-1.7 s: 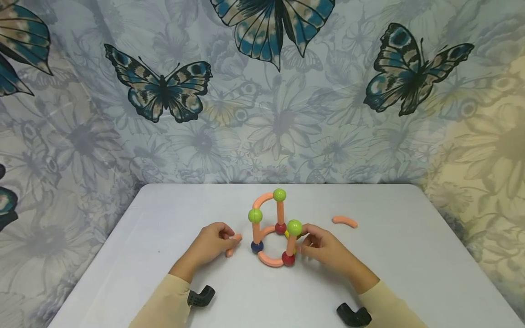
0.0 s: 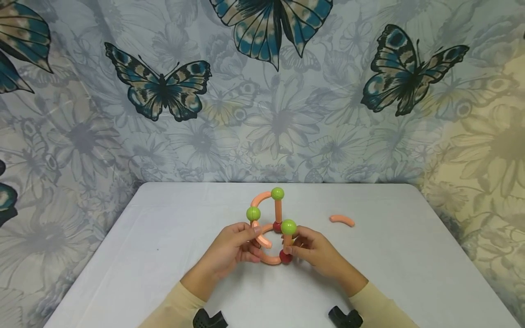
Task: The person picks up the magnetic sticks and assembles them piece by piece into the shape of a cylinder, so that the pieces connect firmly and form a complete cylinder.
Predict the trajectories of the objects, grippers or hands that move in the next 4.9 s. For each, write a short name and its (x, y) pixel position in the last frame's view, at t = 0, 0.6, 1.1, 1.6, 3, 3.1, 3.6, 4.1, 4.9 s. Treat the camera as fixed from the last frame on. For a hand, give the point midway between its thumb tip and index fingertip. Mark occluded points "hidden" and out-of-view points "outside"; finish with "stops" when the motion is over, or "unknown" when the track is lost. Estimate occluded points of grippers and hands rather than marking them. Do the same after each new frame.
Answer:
curved peach magnetic stick: (261, 239) (263, 232) (266, 228) stops
curved peach magnetic stick: (343, 219) (343, 219) (343, 219) (343, 219) (343, 219) (343, 219) (339, 223) (335, 226) (317, 221)
left hand: (267, 236) (271, 229) (257, 218) (267, 196) (261, 241) (262, 242) (262, 244) (261, 242) (259, 235)
right hand: (293, 248) (292, 249) (291, 251) (291, 250) (341, 212) (348, 211) (344, 221) (335, 226) (322, 216)

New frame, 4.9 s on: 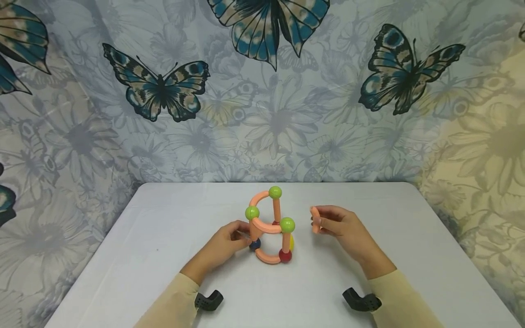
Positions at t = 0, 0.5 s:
curved peach magnetic stick: (316, 220) (304, 207)
left hand: (258, 235) (258, 194)
right hand: (321, 215) (310, 202)

